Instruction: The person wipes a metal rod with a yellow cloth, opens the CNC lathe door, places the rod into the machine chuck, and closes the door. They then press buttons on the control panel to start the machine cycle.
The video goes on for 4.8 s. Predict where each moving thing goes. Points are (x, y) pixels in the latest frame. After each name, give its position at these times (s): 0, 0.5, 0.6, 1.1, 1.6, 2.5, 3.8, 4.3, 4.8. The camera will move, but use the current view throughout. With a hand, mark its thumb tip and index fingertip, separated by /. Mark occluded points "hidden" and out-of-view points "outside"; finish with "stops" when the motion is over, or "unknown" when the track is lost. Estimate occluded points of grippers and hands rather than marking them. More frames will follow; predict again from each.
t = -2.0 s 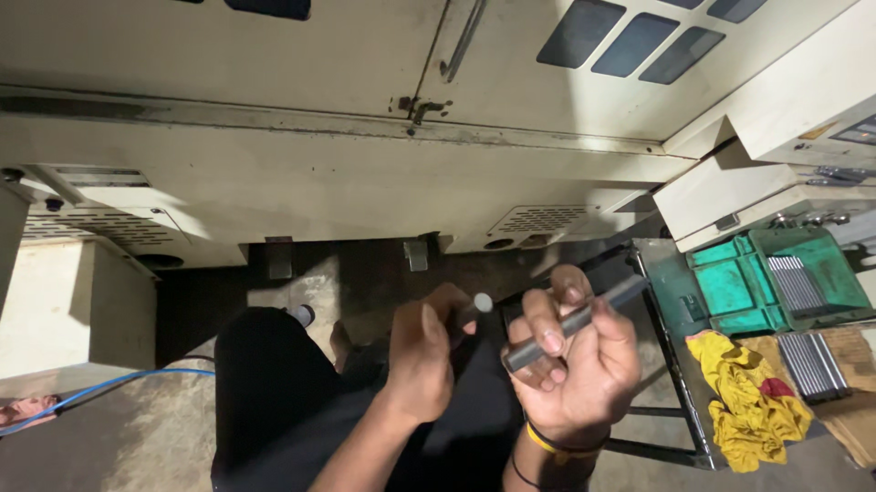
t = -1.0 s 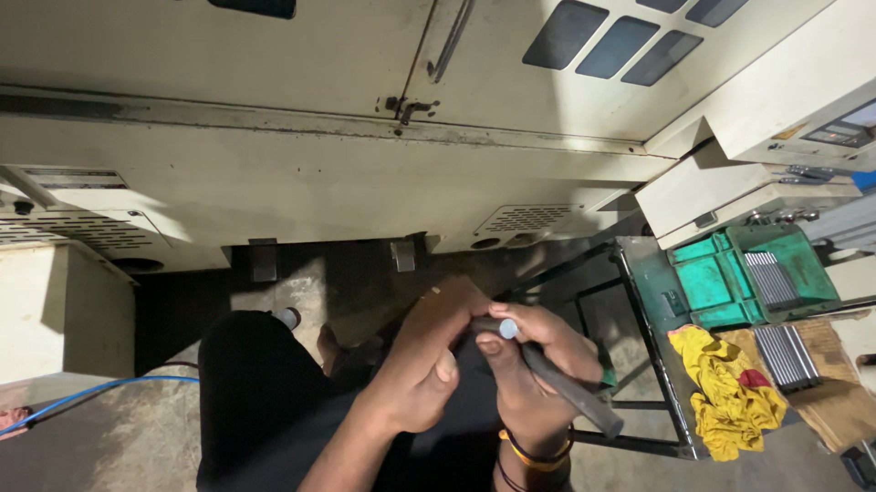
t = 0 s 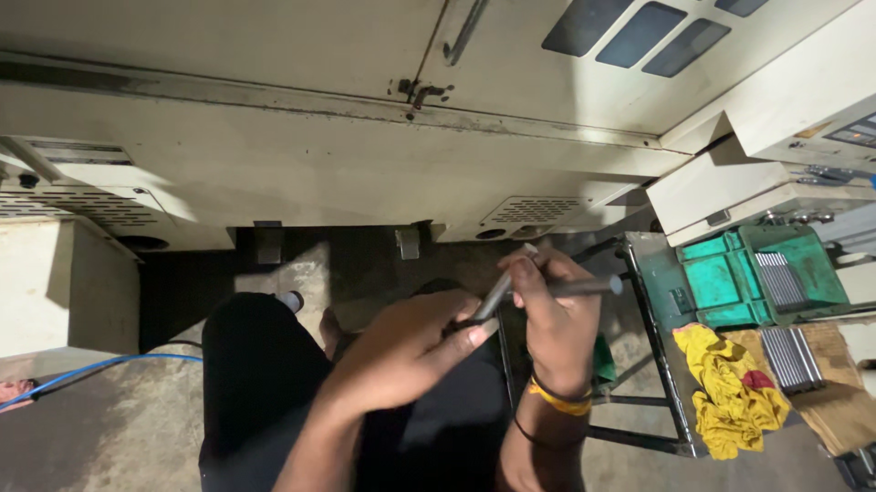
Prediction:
steel rod: (498, 291) (434, 271) (437, 272) (443, 282) (426, 276) (404, 273) (391, 186) outside outside
steel rod: (572, 287) (590, 304) (597, 320) (547, 327) (559, 312) (583, 316) (507, 130) (464, 86) (422, 95)
left hand: (481, 332)/(470, 325) (461, 276)/(471, 278) (454, 276)/(470, 277) (464, 290)/(473, 290) (445, 285)/(452, 279) (446, 285)/(440, 279) (413, 214)/(408, 215) outside outside
right hand: (518, 263)/(505, 270) (644, 287)/(604, 308) (656, 304)/(613, 332) (607, 291)/(588, 309) (590, 282)/(565, 286) (526, 303)/(547, 271) (509, 92)/(490, 74) (440, 68)/(458, 57) (403, 69)/(417, 49)

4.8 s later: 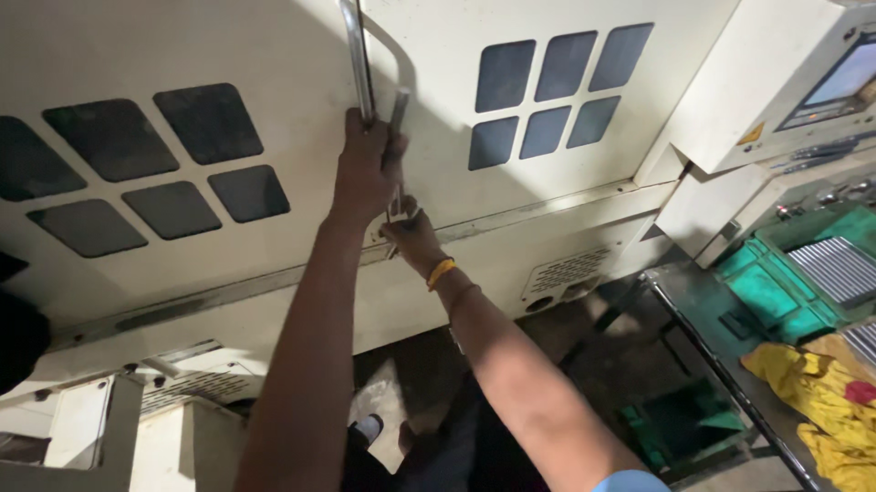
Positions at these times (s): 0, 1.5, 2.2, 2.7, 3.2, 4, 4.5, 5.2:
steel rod: (397, 120) (404, 129) (400, 127) (398, 134) (395, 134) (399, 133) (404, 133) (417, 131)
steel rod: (400, 232) (405, 211) (393, 217) (396, 213) (395, 216) (392, 220) (397, 219) (406, 214)
left hand: (402, 136)/(392, 128) (423, 163)/(378, 127) (400, 169)/(375, 124) (391, 174)/(375, 137) (399, 164)/(379, 138) (392, 163)/(378, 132) (393, 165)/(385, 142) (402, 156)/(398, 134)
right hand: (379, 220)/(385, 202) (387, 209)/(393, 201) (379, 218)/(392, 198) (381, 224)/(396, 192) (381, 220)/(396, 193) (380, 229)/(393, 199) (376, 225)/(390, 198) (391, 189)/(377, 181)

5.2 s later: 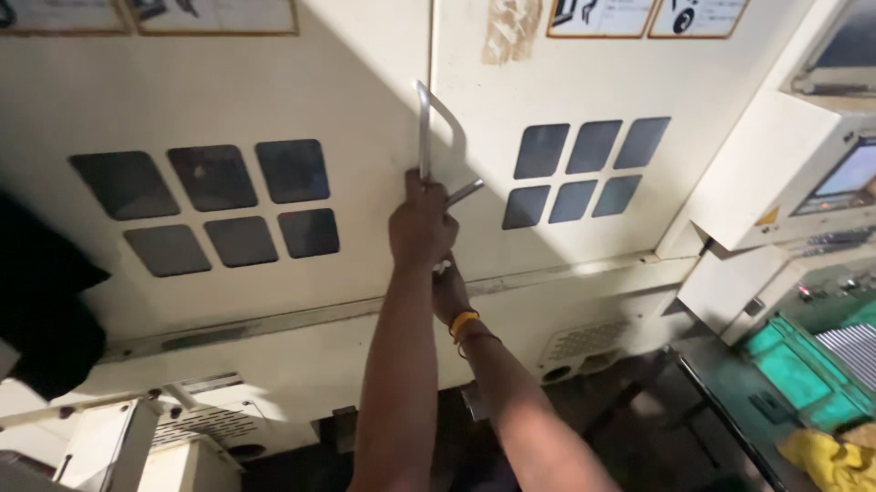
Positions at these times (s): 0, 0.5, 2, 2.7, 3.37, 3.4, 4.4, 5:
steel rod: (461, 194) (452, 195) (453, 202) (407, 184) (449, 202) (452, 207) (427, 199) (420, 186)
left hand: (446, 214)/(445, 195) (457, 207)/(447, 193) (478, 203)/(442, 204) (447, 173)/(433, 170) (474, 203)/(442, 213) (473, 204)/(442, 214) (451, 179)/(439, 184) (438, 162)/(434, 156)
right hand: (431, 243)/(418, 236) (410, 261)/(421, 239) (416, 263)/(425, 244) (418, 255)/(428, 254) (420, 263)/(423, 242) (419, 262)/(424, 242) (411, 261)/(423, 246) (417, 263)/(421, 250)

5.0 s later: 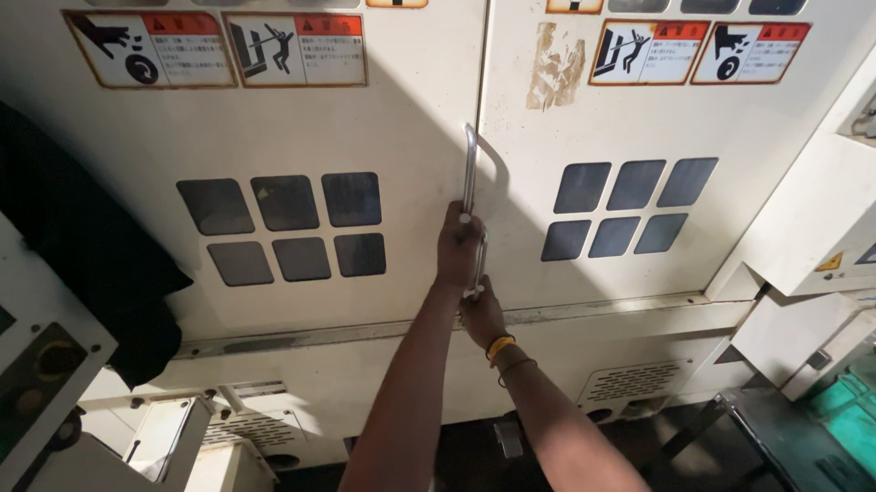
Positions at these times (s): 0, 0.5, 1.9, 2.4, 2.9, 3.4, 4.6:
steel rod: (465, 220) (470, 221) (499, 223) (500, 223) (484, 206) (421, 209) (223, 298)
steel rod: (475, 292) (478, 291) (480, 292) (479, 291) (476, 302) (515, 291) (296, 201)
sliding lathe door with long handle: (287, 164) (287, 164) (287, 164) (287, 164) (290, 161) (235, 156) (75, 164)
sliding lathe door with short handle: (630, 148) (630, 148) (630, 148) (630, 148) (640, 150) (679, 145) hidden
left hand: (483, 199)/(480, 193) (487, 208)/(480, 200) (518, 221)/(485, 236) (518, 224)/(487, 245) (494, 198)/(482, 209) (426, 199)/(424, 200) (213, 294)/(212, 292)
right hand: (459, 291)/(463, 279) (450, 287)/(463, 277) (455, 287)/(462, 272) (455, 292)/(462, 278) (452, 287)/(461, 276) (487, 277)/(501, 263) (293, 190)/(284, 198)

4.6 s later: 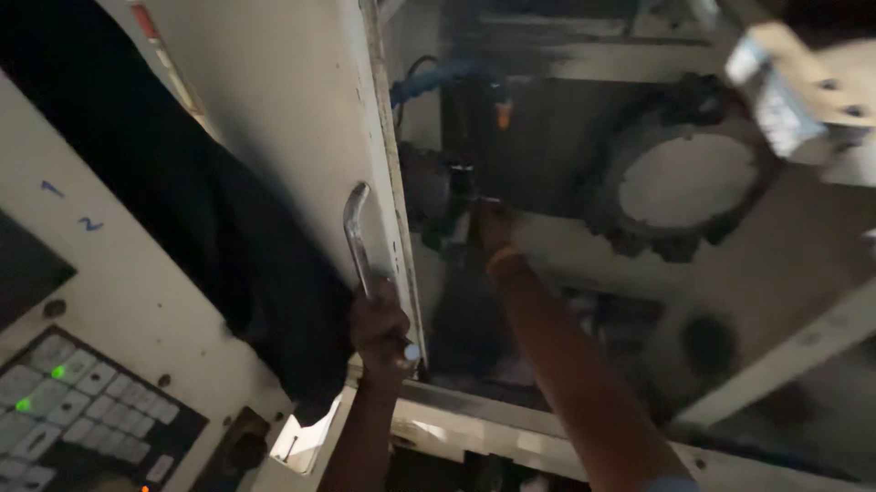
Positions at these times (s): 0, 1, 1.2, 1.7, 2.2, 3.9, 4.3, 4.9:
steel rod: (409, 351) (340, 360) (344, 357) (340, 358) (338, 337) hidden outside outside
steel rod: (486, 201) (528, 216) (528, 224) (471, 203) (468, 200) hidden hidden hidden
machined steel rod: hidden (498, 202) (497, 207) (491, 199) (487, 213) outside stops
sliding lathe door with long handle: (281, 150) (211, 168) (214, 174) (221, 159) (235, 157) hidden (678, 238) (652, 201)
left hand: (402, 354)/(395, 332) (301, 298)/(298, 313) (301, 302)/(294, 312) (298, 310)/(299, 326) (306, 296)/(307, 294) (691, 355)/(694, 341) (750, 434)/(737, 398) (751, 473)/(736, 399)
right hand: (486, 188)/(471, 192) (556, 188)/(528, 196) (547, 205)/(525, 206) (484, 191)/(477, 204) (480, 186)/(481, 203) outside (818, 451)/(825, 442) (865, 252)/outside

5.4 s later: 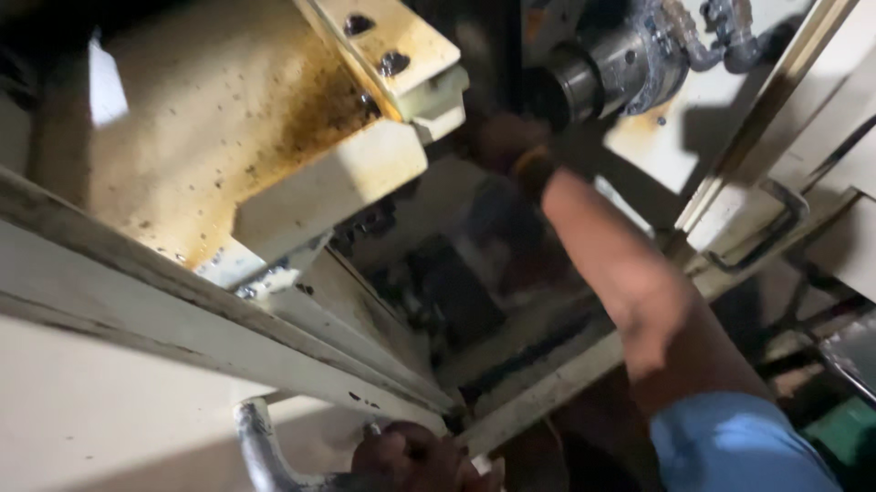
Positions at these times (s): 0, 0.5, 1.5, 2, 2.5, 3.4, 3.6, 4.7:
steel rod: (517, 182) (522, 119) (526, 118) (528, 118) hidden hidden hidden hidden
machined steel rod: (546, 129) (556, 140) (545, 200) (538, 237) hidden hidden hidden hidden
sliding lathe door with long handle: (137, 396) (124, 390) outside hidden hidden hidden hidden outside
sliding lathe door with short handle: (801, 150) (801, 150) (801, 150) (801, 150) (644, 220) (480, 292) (475, 305) (569, 207)
left hand: (483, 456)/(442, 409) (481, 444)/(445, 416) (474, 414)/(447, 423) (471, 391)/(451, 408) outside outside outside (430, 372)/(415, 375)
right hand: (457, 150)/(460, 131) (473, 157)/(485, 134) (490, 120)/(482, 93) (517, 220)/(535, 198) (643, 270)/(666, 250) (460, 343)/(468, 313) (444, 368)/(451, 335) (773, 455)/(768, 446)

